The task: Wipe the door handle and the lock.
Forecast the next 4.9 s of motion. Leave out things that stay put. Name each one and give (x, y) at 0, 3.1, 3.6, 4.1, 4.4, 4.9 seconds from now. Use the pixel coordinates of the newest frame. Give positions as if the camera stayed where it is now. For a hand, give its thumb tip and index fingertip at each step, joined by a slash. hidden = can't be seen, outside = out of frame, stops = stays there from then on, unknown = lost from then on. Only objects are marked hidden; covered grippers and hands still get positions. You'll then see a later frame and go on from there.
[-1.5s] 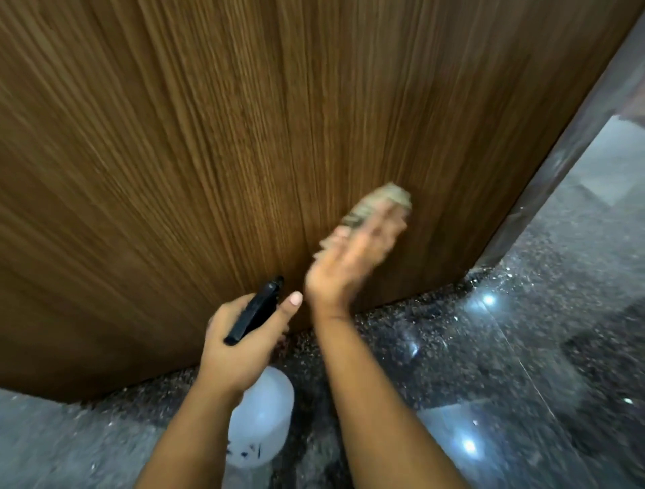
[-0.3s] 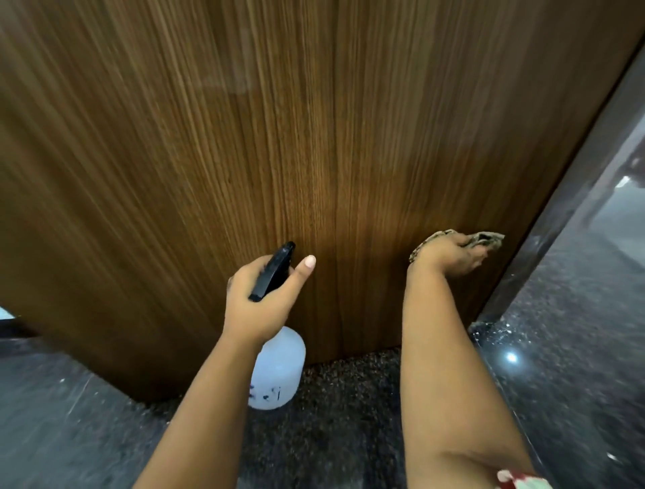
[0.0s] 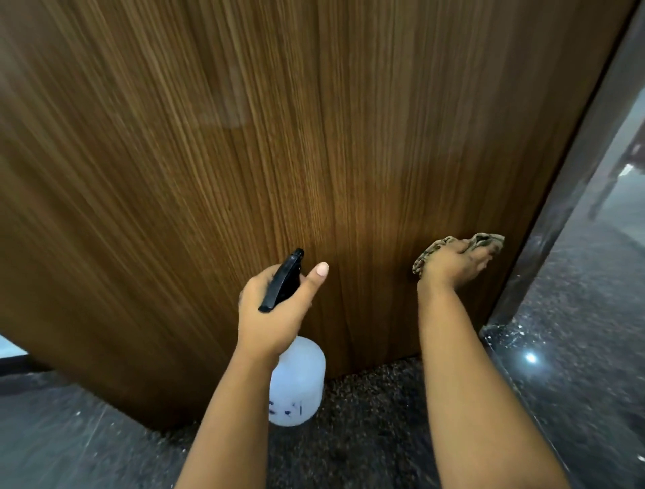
white spray bottle with black trigger: (293, 366) (320, 367) (272, 363) (147, 409) (36, 388) outside
beige checked cloth: (466, 244) hidden (284, 255) (368, 165) (109, 222) (110, 61)
left hand: (324, 269)/(308, 289) (344, 271)/(328, 293) (293, 255)/(281, 267) (151, 290)/(161, 312) (27, 234)/(56, 260) outside

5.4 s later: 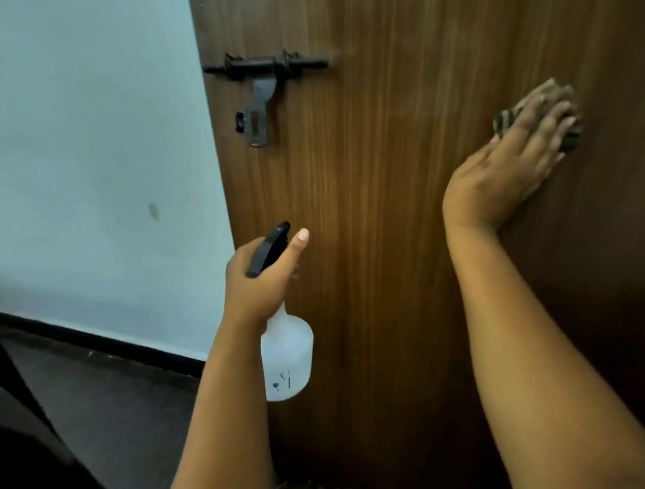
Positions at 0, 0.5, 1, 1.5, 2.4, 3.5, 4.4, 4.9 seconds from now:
white spray bottle with black trigger: (284, 341) (231, 342) (237, 391) (338, 460) (380, 461) hidden outside outside
beige checked cloth: (539, 109) hidden hidden hidden (458, 409) outside outside outside
left hand: (301, 232)/(295, 254) (253, 232)/(249, 252) (249, 296)/(248, 317) (353, 367)/(343, 384) (409, 410)/(385, 428) outside outside outside
right hand: (502, 138)/(539, 104) (267, 266)/(254, 260) (258, 365)/(245, 351) (343, 431)/(328, 407) (464, 398)/(449, 388) outside outside outside

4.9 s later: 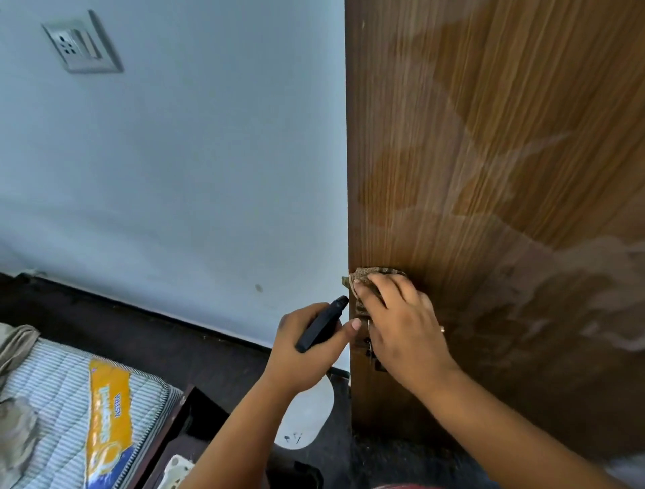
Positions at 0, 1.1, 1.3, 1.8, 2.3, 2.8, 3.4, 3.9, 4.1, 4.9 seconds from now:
white spray bottle with black trigger: (307, 401) (320, 406) (318, 399) (324, 413) (328, 404) (338, 405) (314, 419) (319, 430) (324, 424) (309, 431)
beige checked cloth: (371, 277) (418, 301) (439, 315) (447, 328) (409, 320) (462, 342) (386, 347) (391, 344) (392, 354) (394, 362)
left hand: (358, 319)/(336, 337) (361, 323)/(341, 342) (357, 322)/(340, 340) (364, 328)/(345, 347) (367, 320)/(346, 336) (372, 327)/(358, 340) (351, 344)/(334, 357) (362, 360)/(348, 372) (367, 357)/(351, 370) (353, 343)/(330, 367)
right hand: (374, 321)/(361, 284) (427, 321)/(414, 283) (441, 330)/(432, 289) (435, 324)/(432, 294) (395, 294)/(396, 283) (446, 323)/(446, 315) (383, 339)/(395, 325) (386, 337)/(389, 315) (383, 341)/(389, 329) (385, 369)/(370, 337)

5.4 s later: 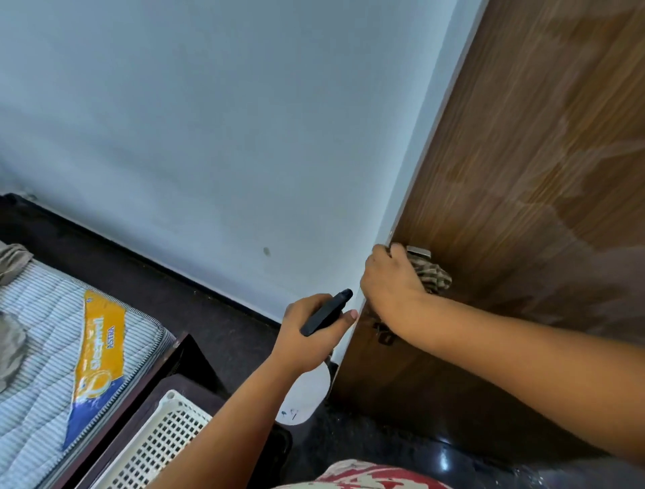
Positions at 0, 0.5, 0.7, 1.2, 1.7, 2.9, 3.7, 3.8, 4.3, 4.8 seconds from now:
white spray bottle with black trigger: (307, 383) (296, 382) (300, 390) (297, 390) (328, 375) (337, 369) (344, 375) (342, 378) (340, 375) (367, 385)
beige checked cloth: (429, 274) (465, 233) (414, 274) (413, 345) (365, 304) (435, 298) (412, 293) (419, 295) (405, 325) (415, 342)
left hand: (353, 309)/(334, 325) (342, 306)/(324, 319) (348, 313)/(329, 328) (347, 323)/(330, 336) (380, 310)/(370, 315) (385, 305)/(380, 299) (399, 314)/(387, 316) (394, 317)/(383, 321) (396, 305)/(385, 316) (407, 307)/(386, 321)
right hand: (377, 287)/(376, 274) (403, 248)/(396, 244) (369, 294)/(369, 282) (416, 326)/(419, 315) (357, 299)/(347, 295) (446, 326)/(442, 290) (416, 316)/(420, 283) (425, 315)/(422, 285) (420, 310)/(400, 301) (409, 302)/(398, 312)

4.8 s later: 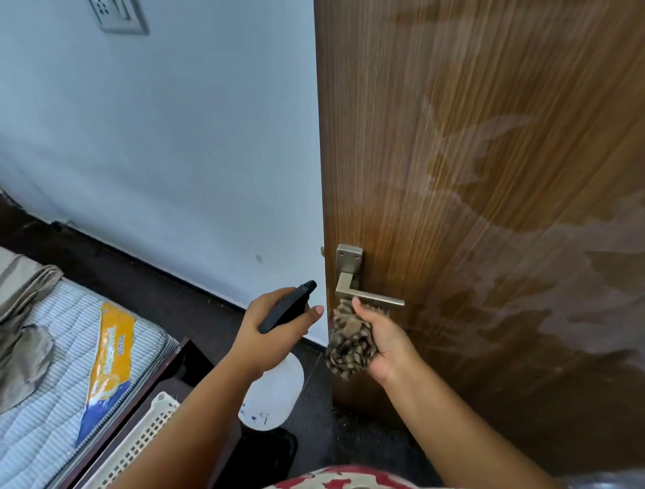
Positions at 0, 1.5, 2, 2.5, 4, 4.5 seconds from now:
white spray bottle with black trigger: (274, 382) (326, 404) (321, 408) (304, 407) (319, 373) (317, 378)
beige checked cloth: (350, 341) (422, 340) (460, 325) (402, 306) (406, 242) (390, 266)
left hand: (320, 305)/(304, 320) (375, 318)/(361, 325) (367, 318)/(358, 328) (362, 320)/(337, 335) (354, 305)/(344, 314) (355, 308)/(345, 315)
right hand: (344, 301)/(335, 311) (409, 325)/(396, 324) (448, 317)/(441, 286) (383, 279)/(379, 262) (407, 245)/(403, 234) (410, 306)/(377, 269)

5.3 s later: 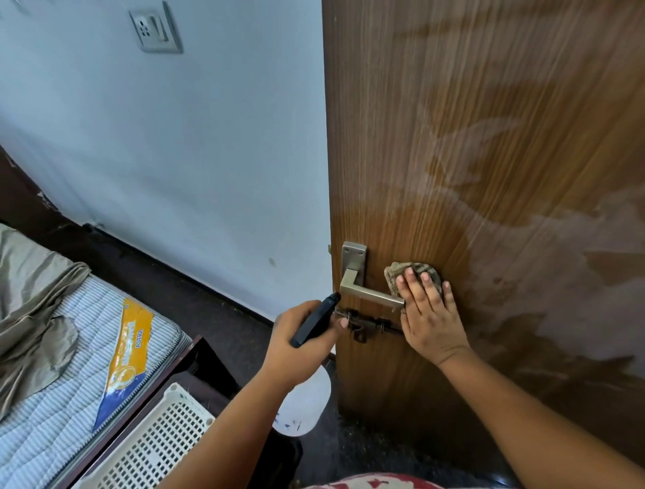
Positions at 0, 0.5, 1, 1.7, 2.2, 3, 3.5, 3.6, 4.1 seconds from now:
white spray bottle with black trigger: (304, 393) (296, 416) (307, 422) (316, 391) (303, 384) (329, 391) (323, 402) (320, 401) (324, 408)
beige checked cloth: (408, 276) (382, 269) (405, 320) (420, 377) (409, 379) (419, 404) (421, 385) (419, 378) (370, 340)
left hand: (345, 317)/(333, 331) (343, 339)/(328, 352) (360, 352)/(351, 356) (348, 342)/(343, 341) (335, 330)/(328, 335) (379, 345)/(372, 332) (365, 369)/(362, 333) (361, 369)/(362, 346) (348, 367)/(360, 355)
right hand: (406, 309)/(402, 273) (370, 298)/(375, 262) (403, 349)/(382, 320) (428, 375)/(419, 354) (414, 380)/(406, 356) (426, 406)/(415, 385) (421, 368)/(406, 367) (418, 363)/(408, 359) (370, 360)/(362, 332)

